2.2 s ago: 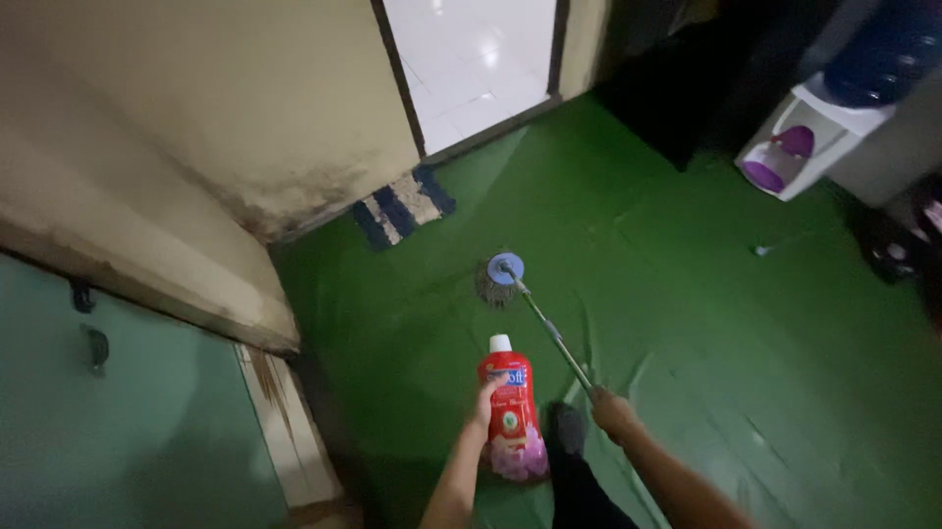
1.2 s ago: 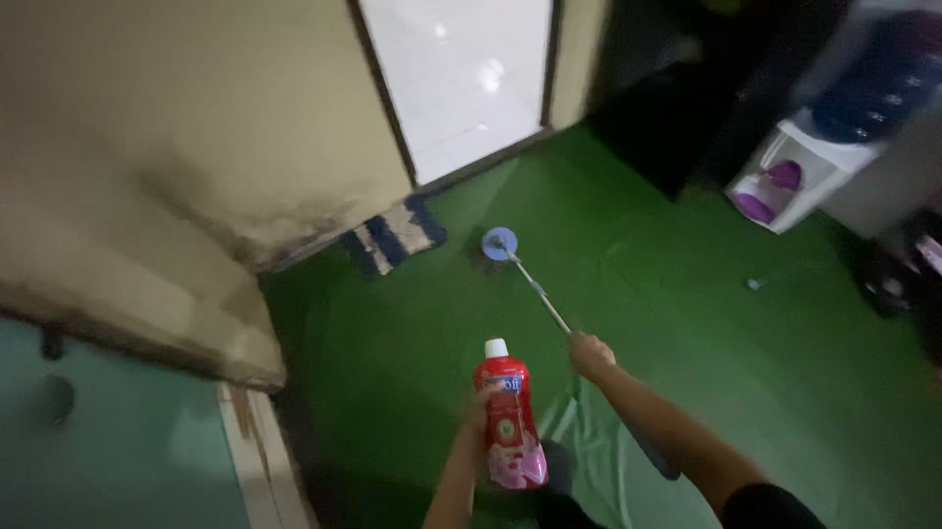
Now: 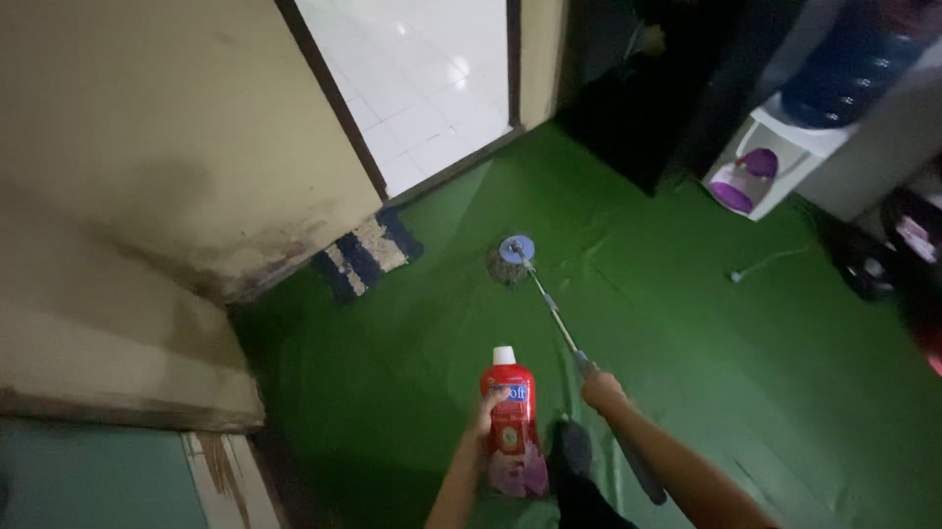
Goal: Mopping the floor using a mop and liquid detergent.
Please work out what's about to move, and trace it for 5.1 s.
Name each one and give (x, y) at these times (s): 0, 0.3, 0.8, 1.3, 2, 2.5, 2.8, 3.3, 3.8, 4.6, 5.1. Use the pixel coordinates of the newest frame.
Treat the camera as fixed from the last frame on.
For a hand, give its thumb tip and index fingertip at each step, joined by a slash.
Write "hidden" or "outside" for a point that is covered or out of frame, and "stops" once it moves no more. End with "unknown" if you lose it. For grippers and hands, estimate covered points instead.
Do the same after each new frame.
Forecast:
spin mop with blue head and metal handle: (551, 303) (535, 250) (561, 267) (635, 347) (615, 302) (633, 311) (649, 322) (684, 311) (698, 248) (726, 334) (731, 324)
red detergent bottle with white cap: (512, 426) (512, 375) (523, 374) (597, 409) (633, 359) (614, 360) (604, 364) (601, 370) (602, 346) (638, 379) (661, 385)
left hand: (506, 390)/(517, 388) (500, 343)/(505, 347) (517, 341)/(527, 343) (601, 372)/(609, 380) (649, 324)/(650, 337) (625, 325)/(628, 338) (613, 330)/(618, 341) (609, 335)/(616, 348) (602, 313)/(610, 315) (654, 343)/(662, 358) (677, 351)/(683, 364)
right hand: (589, 379)/(591, 376) (570, 297)/(575, 309) (615, 337)/(603, 320) (687, 467)/(687, 439) (677, 419)/(668, 392) (670, 400)/(669, 385) (688, 423)/(689, 408) (701, 402)/(713, 397) (706, 313)/(707, 313) (707, 425)/(710, 433) (710, 432)/(723, 433)

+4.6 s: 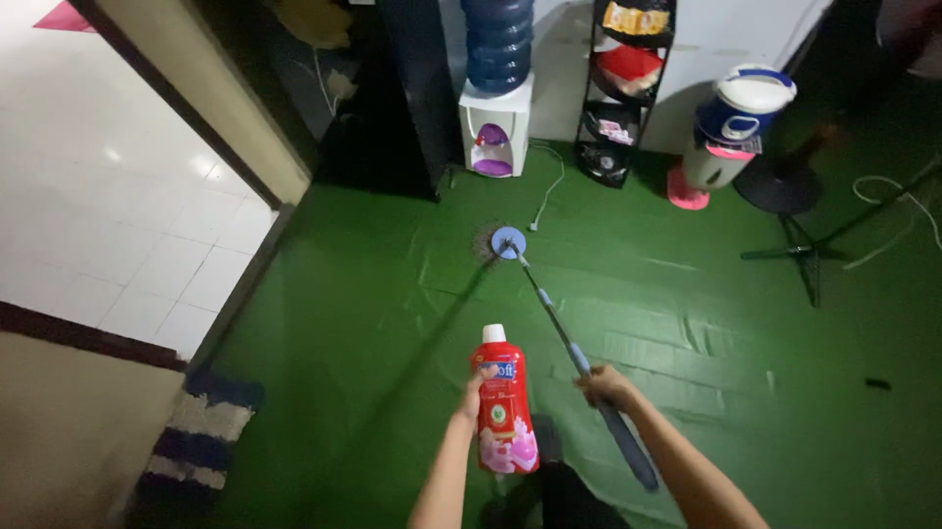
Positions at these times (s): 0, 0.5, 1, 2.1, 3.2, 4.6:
spin mop with blue head and metal handle: (545, 298) (543, 287) (528, 216) (516, 233) (528, 237) (582, 236)
red detergent bottle with white cap: (502, 404) (522, 392) (502, 368) (502, 358) (499, 361) (551, 346)
left hand: (493, 366)/(508, 369) (514, 356)/(526, 359) (492, 340)/(501, 339) (489, 327)/(500, 325) (488, 330)/(500, 329) (545, 315)/(554, 318)
right hand: (577, 379)/(583, 383) (582, 382)/(591, 375) (553, 285)/(558, 283) (574, 300)/(571, 293) (582, 310)/(577, 299) (636, 315)/(634, 299)

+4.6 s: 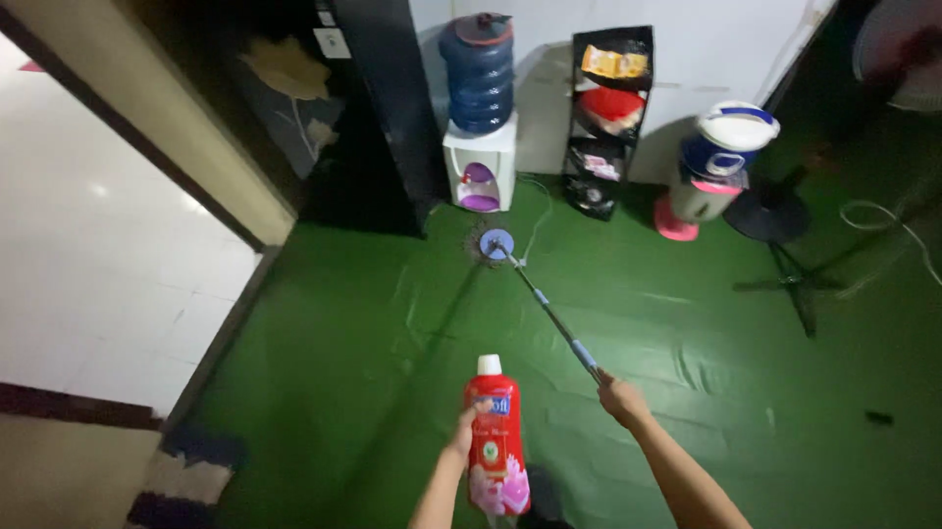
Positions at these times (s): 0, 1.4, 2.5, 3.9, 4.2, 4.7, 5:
spin mop with blue head and metal handle: (542, 298) (560, 206) (606, 298) (602, 308) (599, 311) (591, 241) (572, 226)
red detergent bottle with white cap: (495, 438) (528, 336) (560, 403) (552, 407) (566, 396) (574, 350) (545, 365)
left hand: (487, 404)/(501, 402) (520, 313)/(530, 314) (557, 369)/(566, 364) (554, 372)/(565, 374) (564, 359)/(571, 357) (563, 320)/(565, 320) (532, 337)/(536, 336)
right hand: (600, 386)/(600, 367) (585, 263)/(586, 258) (657, 398)/(661, 384) (687, 448)/(672, 400) (694, 437)/(675, 399) (667, 339)/(657, 331) (616, 293)/(619, 287)

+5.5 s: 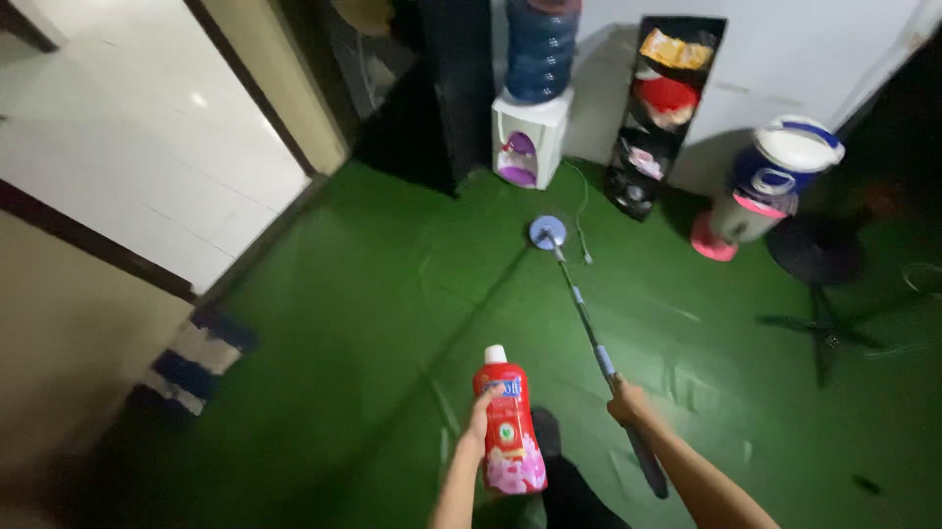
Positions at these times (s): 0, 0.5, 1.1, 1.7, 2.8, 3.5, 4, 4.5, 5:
spin mop with blue head and metal handle: (577, 297) (583, 348) (583, 252) (560, 254) (580, 280) (580, 267) (635, 335) (566, 292) (527, 251)
red detergent bottle with white cap: (506, 423) (557, 443) (601, 379) (549, 453) (604, 407) (638, 406) (679, 460) (610, 416) (561, 416)
left hand: (500, 387)/(514, 394) (557, 405)/(562, 409) (594, 344)/(597, 354) (526, 421)/(545, 431) (588, 372)/(599, 377) (614, 376)/(623, 378) (656, 425)/(663, 423) (589, 387)/(599, 386) (533, 392)/(543, 386)
right hand: (611, 398)/(614, 372) (660, 481)/(656, 440) (655, 328)/(647, 307) (609, 322)/(601, 318) (660, 348)/(650, 326) (645, 330)/(635, 313) (762, 414)/(729, 383) (657, 351)/(644, 336) (594, 296)/(580, 283)

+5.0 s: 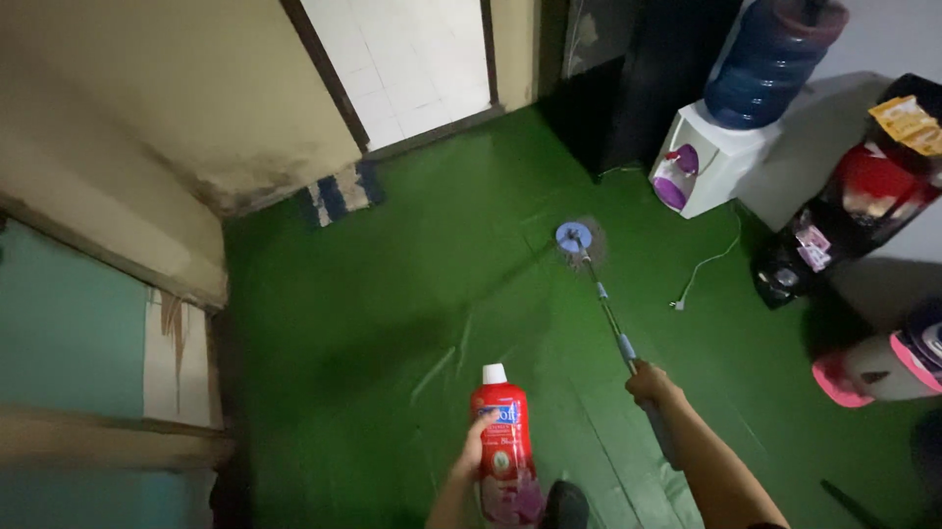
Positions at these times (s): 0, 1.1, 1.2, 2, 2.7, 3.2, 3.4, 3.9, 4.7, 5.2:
spin mop with blue head and metal handle: (602, 292) (589, 340) (580, 322) (553, 317) (536, 321) (512, 258) (505, 269) (513, 365) (479, 269) (468, 295)
red detergent bottle with white cap: (503, 448) (512, 442) (502, 428) (469, 428) (449, 413) (422, 376) (426, 387) (435, 443) (397, 395) (374, 408)
left hand: (496, 410)/(512, 413) (507, 410)/(520, 411) (497, 398)/(510, 399) (458, 401)/(471, 396) (437, 384)/(450, 379) (406, 354)/(418, 345) (411, 362)/(428, 357) (422, 409)/(442, 405) (382, 357)/(397, 353) (358, 383)/(377, 378)
right hand: (633, 379)/(632, 359) (665, 468)/(647, 454) (657, 441)/(646, 426) (599, 425)/(599, 388) (584, 416)/(580, 390) (548, 348)/(550, 328) (543, 368)/(546, 343) (600, 490)/(594, 451) (522, 319)/(529, 318) (533, 373)/(532, 355)

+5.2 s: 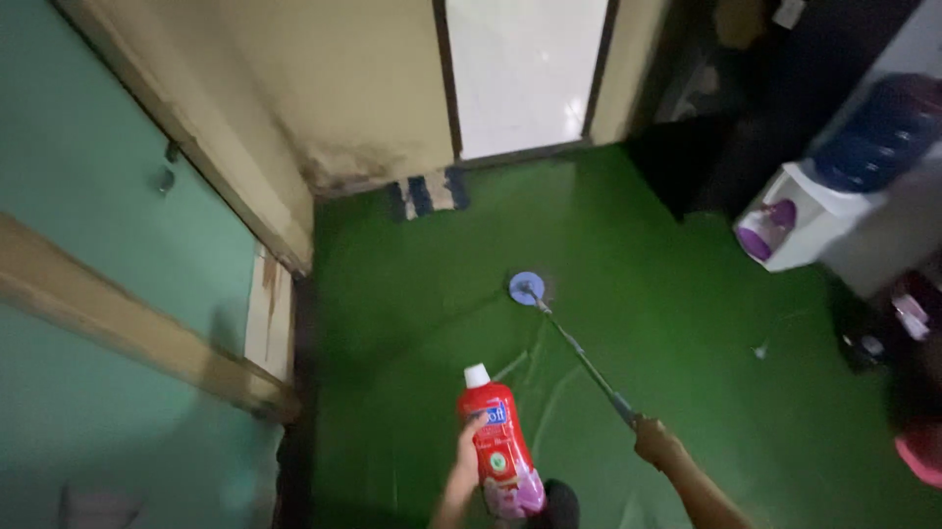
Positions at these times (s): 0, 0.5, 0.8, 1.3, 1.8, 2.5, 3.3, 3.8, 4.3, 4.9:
spin mop with blue head and metal handle: (571, 342) (553, 400) (551, 356) (512, 267) (515, 352) (490, 359) (454, 294) (471, 374) (430, 346) (410, 281)
red detergent bottle with white cap: (496, 445) (490, 479) (472, 443) (441, 380) (444, 445) (441, 436) (407, 406) (406, 459) (377, 442) (348, 403)
left hand: (484, 416)/(498, 414) (477, 448)/(491, 442) (459, 414)/(471, 410) (426, 359)/(436, 355) (431, 413)/(447, 410) (429, 408)/(443, 402) (394, 386)/(403, 376) (390, 432)/(408, 423) (364, 419)/(373, 408) (332, 386)/(330, 374)
right hand: (640, 435)/(637, 415) (643, 518)/(640, 496) (627, 452)/(622, 436) (558, 325)/(559, 324) (587, 444)/(584, 428) (556, 443)/(560, 425) (489, 363)/(495, 345) (550, 494)/(549, 459) (484, 419)/(491, 408) (454, 339)/(456, 339)

